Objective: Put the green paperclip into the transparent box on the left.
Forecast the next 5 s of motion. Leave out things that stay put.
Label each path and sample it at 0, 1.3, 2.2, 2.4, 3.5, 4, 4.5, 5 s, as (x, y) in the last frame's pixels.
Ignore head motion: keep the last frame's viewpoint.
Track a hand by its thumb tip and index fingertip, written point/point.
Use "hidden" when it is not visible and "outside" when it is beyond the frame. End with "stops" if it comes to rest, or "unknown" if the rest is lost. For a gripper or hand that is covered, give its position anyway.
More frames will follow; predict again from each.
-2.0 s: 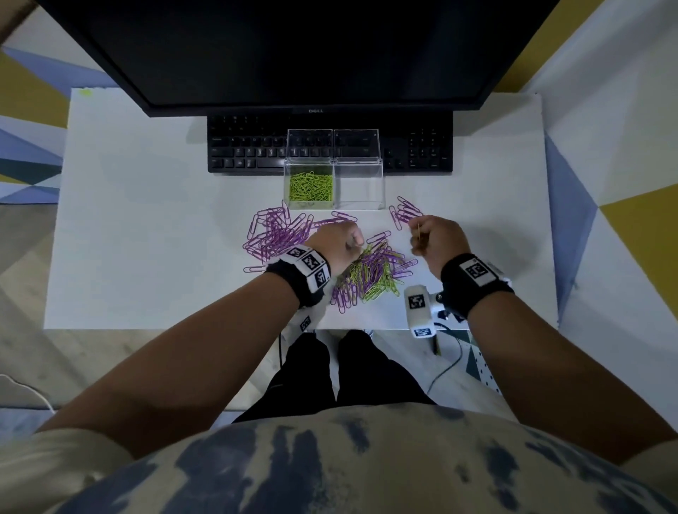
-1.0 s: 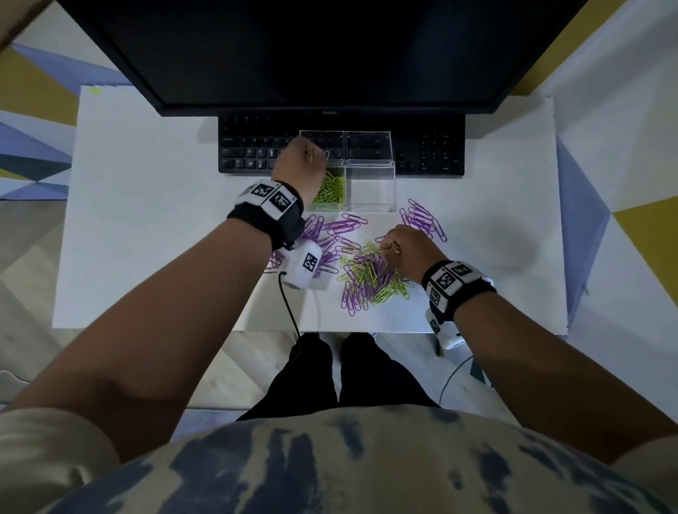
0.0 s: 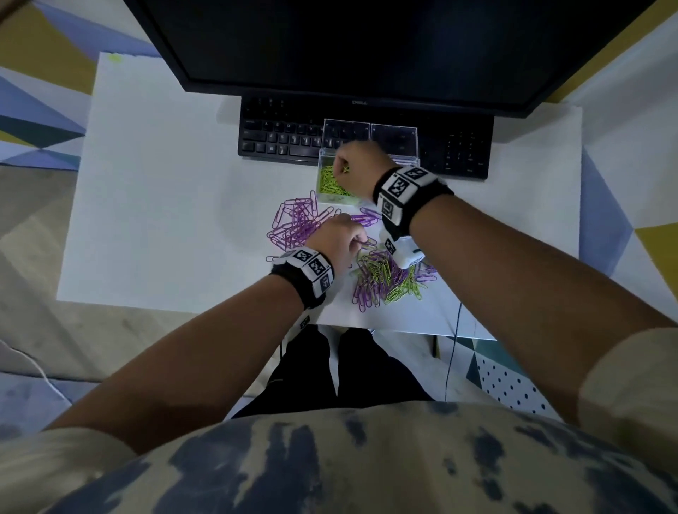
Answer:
bunch of green paperclips: hidden hidden (372, 230) (370, 231) hidden hidden (400, 240) (419, 254)
left hand: (355, 240)/(360, 239) (356, 233)/(357, 224) (335, 219)/(341, 227) (337, 230)/(337, 228) (359, 232)/(353, 234) (352, 240)/(368, 247) (363, 243)/(361, 245) (344, 239)/(361, 240)
right hand: (345, 168)/(338, 174) (386, 246)/(387, 246) (364, 235)/(353, 225) (362, 232)/(357, 229) (404, 233)/(398, 227) (398, 266)/(400, 265) (400, 245)/(402, 251) (425, 247)/(413, 243)

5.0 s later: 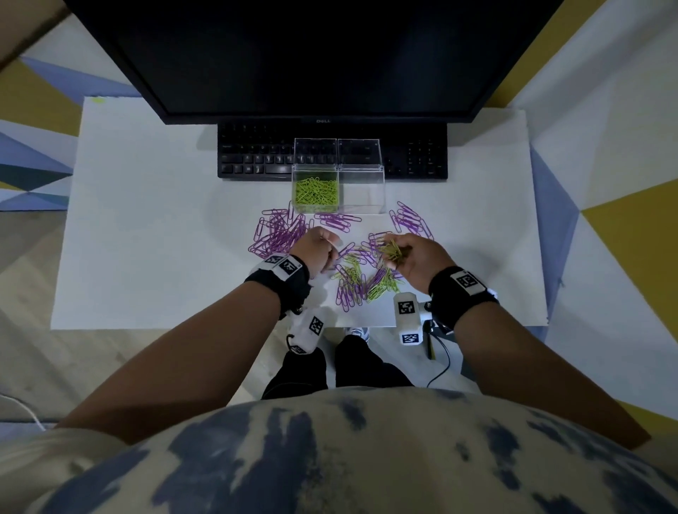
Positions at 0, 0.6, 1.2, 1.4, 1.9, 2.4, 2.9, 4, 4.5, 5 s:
bunch of green paperclips: (392, 251) (381, 252) (371, 254) (373, 261) (370, 211) (312, 187) hidden hidden hidden hidden
left hand: (322, 244)/(337, 244) (345, 254)/(348, 252) (326, 227)/(324, 227) (313, 190)/(313, 186) (312, 187)/(319, 183) (313, 253)/(318, 256) (338, 269)/(336, 270) (343, 263)/(341, 261) (336, 231)/(346, 223) (354, 233)/(355, 236)
right hand: (396, 244)/(385, 241) (367, 266)/(377, 273) (358, 261)/(370, 268) (364, 251)/(368, 261) (359, 200)/(350, 201) (320, 186)/(304, 185) (366, 258)/(360, 261) (374, 232)/(376, 230) (381, 253)/(382, 253) (393, 226)/(393, 230)

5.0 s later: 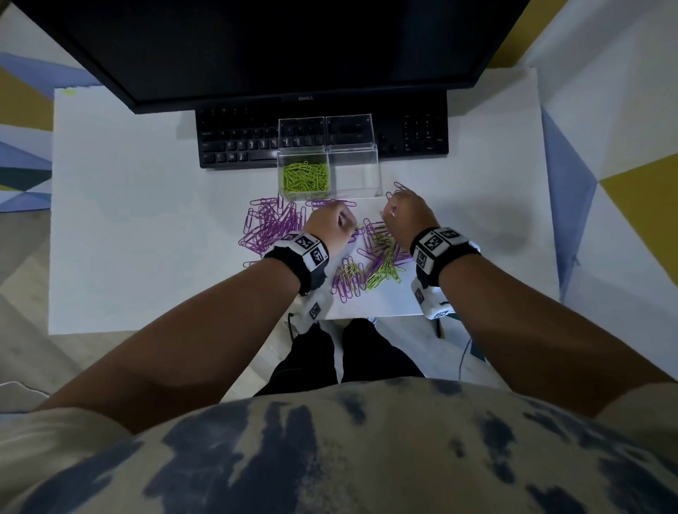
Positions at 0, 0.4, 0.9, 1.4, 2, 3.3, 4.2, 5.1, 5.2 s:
bunch of green paperclips: hidden (419, 222) hidden hidden (423, 226) (406, 224) (399, 227) (401, 222) (401, 221)
left hand: (348, 219)/(350, 222) (353, 225)/(356, 224) (340, 216)/(352, 217) (366, 224)/(362, 222) (384, 235)/(381, 233) (346, 219)/(350, 212) (370, 238)/(363, 238) (364, 229)/(361, 227) (364, 228)/(359, 222)
right hand: (390, 209)/(391, 214) (417, 209)/(404, 206) (384, 228)/(386, 229) (390, 220)/(388, 227) (415, 216)/(408, 222) (395, 228)/(394, 230) (393, 233)/(393, 231) (388, 236)/(390, 233) (389, 238)/(389, 233)

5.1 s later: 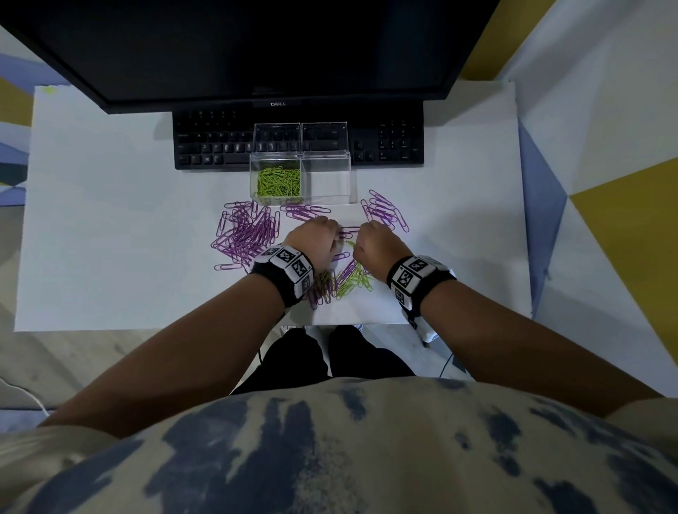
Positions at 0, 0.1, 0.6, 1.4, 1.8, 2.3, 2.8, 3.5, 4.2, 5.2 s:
left hand: (337, 236)/(335, 234) (336, 235)/(333, 229) (284, 170)/(280, 165) (301, 261)/(306, 265) (316, 268)/(315, 266) (300, 257)/(302, 256) (281, 249)/(283, 255) (302, 270)/(298, 266) (292, 260)/(289, 255) (297, 257)/(303, 257)
right hand: (361, 244)/(364, 240) (363, 246)/(363, 240) (362, 237)/(364, 237) (274, 176)/(272, 182) (294, 198)/(286, 194) (342, 266)/(340, 262) (337, 252)/(341, 263) (338, 265)/(342, 273) (328, 269)/(331, 271) (342, 264)/(338, 257)

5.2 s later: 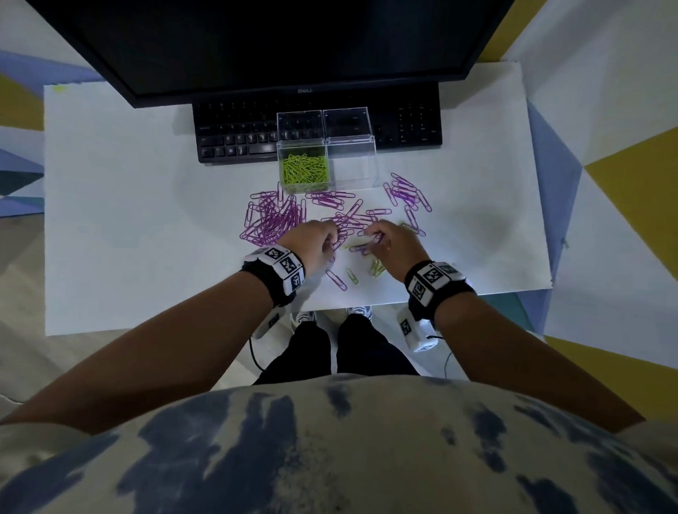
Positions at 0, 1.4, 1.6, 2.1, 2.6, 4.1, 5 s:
bunch of green paperclips: (379, 240) (393, 240) (393, 244) (397, 245) hidden hidden hidden
left hand: (328, 242)/(333, 242) (342, 229)/(340, 235) (344, 237)/(338, 233) (331, 203)/(330, 210) (306, 156)/(303, 153) (359, 245)/(356, 244) (328, 225)/(324, 222)
right hand: (372, 246)/(366, 239) (388, 225)/(382, 228) (383, 231)/(383, 226) (391, 230)/(390, 232) (393, 215)/(392, 219) (405, 229)/(412, 227) (392, 230)/(390, 221)

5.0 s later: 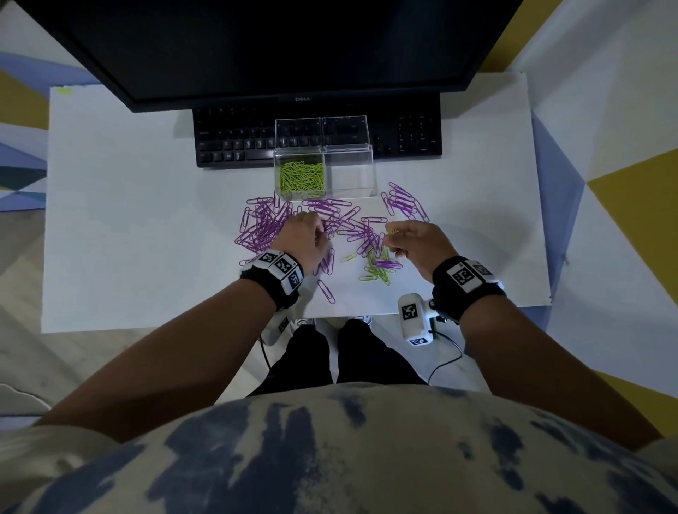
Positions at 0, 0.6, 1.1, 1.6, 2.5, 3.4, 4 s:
bunch of green paperclips: hidden hidden (409, 231) (409, 222) (408, 204) hidden hidden
left hand: (323, 233)/(319, 230) (337, 227)/(331, 217) (321, 221)/(323, 215) (348, 253)/(345, 247) (366, 249)/(361, 243) (345, 247)/(345, 240) (331, 225)/(338, 221)
right hand: (387, 240)/(386, 231) (362, 236)/(377, 236) (398, 219)/(394, 220) (386, 252)/(399, 256) (393, 194)/(388, 199) (331, 145)/(316, 146) (386, 229)/(393, 239)

